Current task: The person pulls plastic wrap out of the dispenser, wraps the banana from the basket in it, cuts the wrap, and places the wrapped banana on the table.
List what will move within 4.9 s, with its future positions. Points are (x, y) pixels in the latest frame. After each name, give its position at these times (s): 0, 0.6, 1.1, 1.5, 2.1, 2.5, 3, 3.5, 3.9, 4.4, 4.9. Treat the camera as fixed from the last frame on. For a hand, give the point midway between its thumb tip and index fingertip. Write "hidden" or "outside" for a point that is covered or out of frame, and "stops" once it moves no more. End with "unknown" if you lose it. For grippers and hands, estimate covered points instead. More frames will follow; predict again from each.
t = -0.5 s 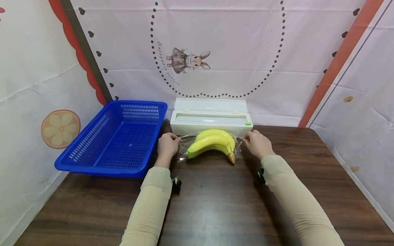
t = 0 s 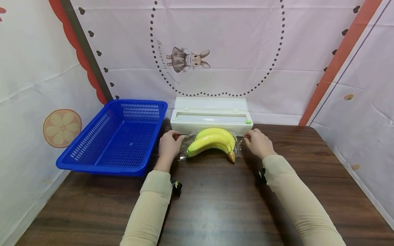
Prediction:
bunch of yellow bananas: (212, 141) (213, 140) (213, 140) (213, 140) (213, 145) (212, 150) (210, 146) (207, 144) stops
left hand: (179, 134) (195, 133) (209, 140) (208, 139) (208, 138) (207, 140) (211, 143) stops
right hand: (243, 138) (244, 136) (243, 137) (237, 139) (236, 141) (233, 142) (233, 142) (237, 139) (237, 137) (232, 140) (229, 138)

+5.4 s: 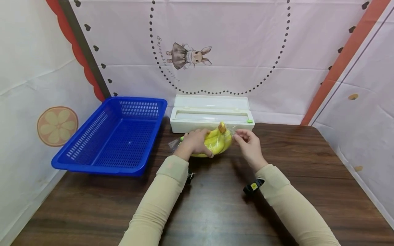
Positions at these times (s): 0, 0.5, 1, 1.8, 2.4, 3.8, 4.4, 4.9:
right hand: (233, 133) (232, 129) (229, 134) (230, 127) (229, 131) (230, 142) (233, 140) (231, 139)

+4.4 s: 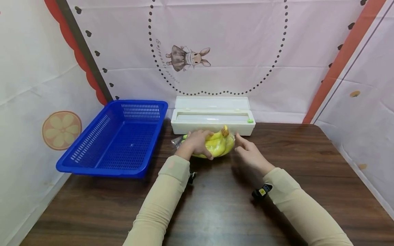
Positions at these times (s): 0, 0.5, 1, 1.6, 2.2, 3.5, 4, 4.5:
clear plastic wrap sheet: (211, 144) (209, 144) (210, 145) (209, 146) (206, 150) (211, 153) stops
left hand: (211, 146) (211, 145) (211, 145) (203, 139) (191, 145) (198, 162) (199, 171) (205, 172)
right hand: (234, 140) (231, 139) (224, 139) (225, 135) (224, 137) (225, 164) (219, 170) (219, 171)

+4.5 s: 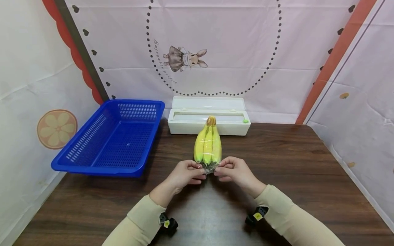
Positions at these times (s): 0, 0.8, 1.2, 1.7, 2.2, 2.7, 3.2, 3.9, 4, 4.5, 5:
left hand: (201, 170) (204, 167) (205, 167) (205, 166) (202, 160) stops
right hand: (215, 169) (212, 169) (211, 169) (214, 166) (215, 167) (211, 166) (209, 165) (216, 162) (218, 159) (217, 156) unknown

